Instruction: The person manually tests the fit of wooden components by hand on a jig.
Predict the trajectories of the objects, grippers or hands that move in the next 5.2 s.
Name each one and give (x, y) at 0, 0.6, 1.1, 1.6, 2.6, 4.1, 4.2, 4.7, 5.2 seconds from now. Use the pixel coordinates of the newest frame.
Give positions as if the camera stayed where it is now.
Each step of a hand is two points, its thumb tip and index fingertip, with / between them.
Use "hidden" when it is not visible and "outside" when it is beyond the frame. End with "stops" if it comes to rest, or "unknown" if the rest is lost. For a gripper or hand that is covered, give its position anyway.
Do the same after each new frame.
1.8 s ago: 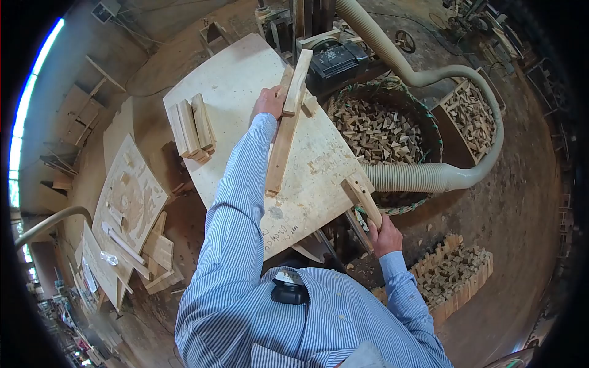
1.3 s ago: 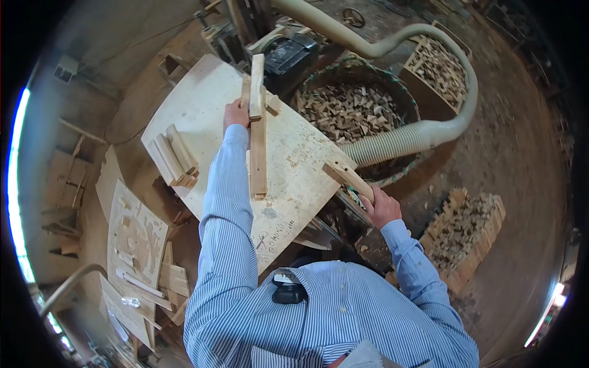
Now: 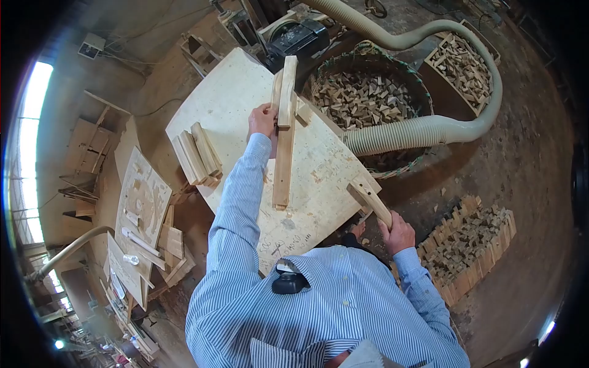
sliding plywood jig table with wooden handle: (271, 161) (258, 148) (243, 131) (242, 130) (271, 166) (242, 131) (241, 129) (241, 133) (256, 154)
short wooden slat: (276, 93) (267, 81) (253, 71) (251, 71) (276, 103) (254, 71) (253, 71) (253, 73) (263, 83)
left hand: (277, 108)/(272, 105) (266, 90)/(260, 89) (253, 76)/(249, 76) (251, 76)/(248, 75) (268, 113)/(263, 107) (254, 73)/(252, 76) (253, 72)/(251, 75) (252, 73)/(250, 76) (262, 88)/(258, 84)
right hand: (381, 222)/(391, 214) (370, 210)/(380, 200) (354, 187)/(363, 177) (348, 182)/(360, 174) (382, 228)/(392, 221) (353, 188)/(363, 179) (350, 185)/(360, 176) (349, 185)/(361, 178) (365, 211)/(377, 202)

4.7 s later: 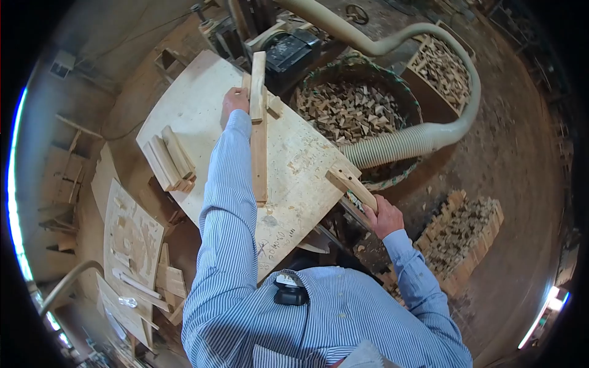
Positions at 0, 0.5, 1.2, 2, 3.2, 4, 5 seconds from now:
sliding plywood jig table with wooden handle: (247, 163) (286, 193) (301, 211) (281, 193) (242, 162) (300, 217) (300, 217)
short wooden slat: (246, 88) (260, 100) (279, 117) (271, 102) (242, 84) (286, 127) (323, 134)
left hand: (245, 88)/(242, 91) (259, 106)/(253, 101) (275, 123)/(272, 122) (269, 107)/(268, 108) (240, 83)/(239, 84) (281, 133)/(275, 128) (332, 174)/(314, 153)
right hand: (365, 207)/(375, 199) (380, 229)/(389, 218) (393, 243)/(400, 233) (386, 238)/(394, 228) (361, 210)/(370, 200) (384, 231)/(392, 214) (326, 126)/(325, 118)

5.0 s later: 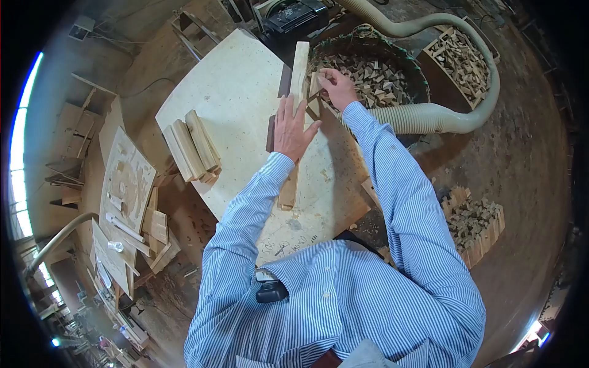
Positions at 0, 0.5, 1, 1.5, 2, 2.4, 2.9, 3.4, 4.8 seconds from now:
sliding plywood jig table with wooden handle: (271, 152) (271, 152) (271, 152) (271, 152) (271, 152) (233, 98) (205, 74) (196, 73) (237, 146)
short wooden slat: (315, 85) (309, 90) (307, 91) (304, 89) (294, 78) (273, 58) (252, 40) (247, 40) hidden
short wooden slat: (202, 139) (202, 139) (202, 139) (202, 139) (202, 139) (202, 139) (202, 139) (202, 139) (180, 117)
left hand: (319, 122)/(303, 99) (320, 118)/(306, 95) (318, 116)/(294, 89) (318, 116)/(306, 94) (307, 100)/(293, 81) (282, 74)/(270, 59) (260, 53)/(250, 41) (255, 49)/(245, 38) (201, 116)/(190, 104)
right hand: (319, 78)/(320, 72) (311, 85)/(315, 82) (310, 82)/(310, 80) (310, 85)/(312, 79) (375, 180)/(385, 161) (359, 184)/(369, 174) (332, 148)/(344, 140) (324, 139)/(339, 136) (380, 205)/(390, 200)

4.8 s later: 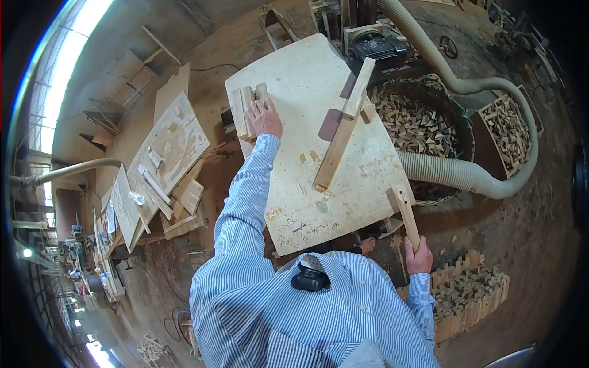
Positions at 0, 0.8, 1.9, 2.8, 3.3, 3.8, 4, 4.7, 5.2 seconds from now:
sliding plywood jig table with wooden handle: (313, 147) (322, 149) (329, 140) (310, 107) (311, 112) (322, 136) (326, 146) (332, 153) (322, 138)
short wooden slat: (262, 103) (328, 94) (353, 88) (331, 59) (333, 63) (344, 76) (349, 97) (358, 93) (350, 79)
left hand: (274, 110)/(267, 96) (320, 99)/(319, 90) (344, 92)/(341, 88) (328, 64)/(326, 62) (330, 69)/(327, 66) (338, 89)/(335, 78) (336, 103)/(330, 94) (348, 107)/(343, 102) (342, 91)/(337, 87)
right hand: (408, 240)/(417, 238) (410, 245)/(419, 242) (408, 244)/(418, 240) (397, 202)/(407, 200) (398, 204)/(408, 206) unknown

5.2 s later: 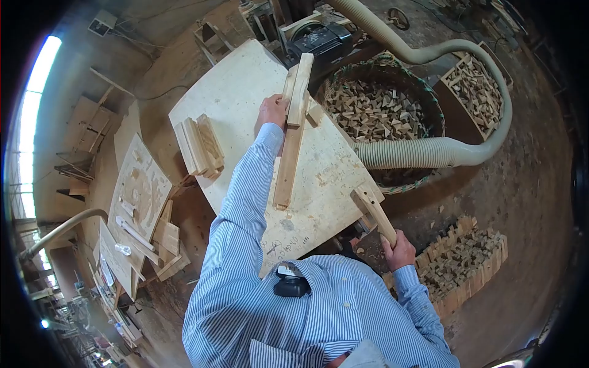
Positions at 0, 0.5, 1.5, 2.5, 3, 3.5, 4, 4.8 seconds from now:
sliding plywood jig table with wooden handle: (273, 157) (259, 137) (260, 135) (281, 169) (279, 167) (270, 153) (258, 133) (263, 149)
short wooden slat: (289, 86) (275, 71) (272, 76) (303, 105) (301, 97) (288, 83) (273, 69) (275, 78)
left hand: (286, 99)/(280, 96) (273, 81)/(269, 79) (271, 81)/(267, 79) (299, 115)/(295, 112) (298, 106)/(294, 104) (286, 90)/(282, 90) (272, 72)/(268, 72) (276, 82)/(273, 79)
right hand: (383, 238)/(394, 234) (370, 213)/(381, 208) (368, 211)/(380, 210) (395, 255)/(405, 249) (392, 253)/(402, 247) (383, 237)/(392, 231) (368, 212)/(379, 207) (372, 225)/(383, 220)

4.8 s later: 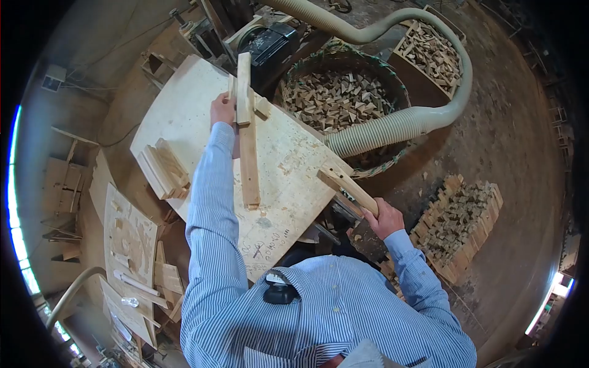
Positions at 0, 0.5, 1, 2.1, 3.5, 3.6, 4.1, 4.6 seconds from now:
sliding plywood jig table with wooden handle: (237, 166) (271, 197) (285, 203) (211, 153) (262, 191) (282, 212) stops
short wooden slat: (232, 92) (250, 104) (259, 109) (234, 85) (239, 96) (243, 99) (297, 137) (316, 165)
left hand: (234, 96)/(230, 93) (246, 117)/(239, 110) (256, 116)/(254, 115) (230, 87)/(228, 91) (239, 101)/(232, 96) (241, 107)/(234, 101) (286, 150)/(282, 135) (311, 176)/(308, 157)
right hand: (365, 211)/(374, 203) (382, 226)/(392, 221) (388, 234)/(397, 225) (364, 211)/(374, 204) (377, 223)/(386, 210) (380, 221)/(390, 205) (332, 165)/(332, 142) (331, 157)/(322, 155)

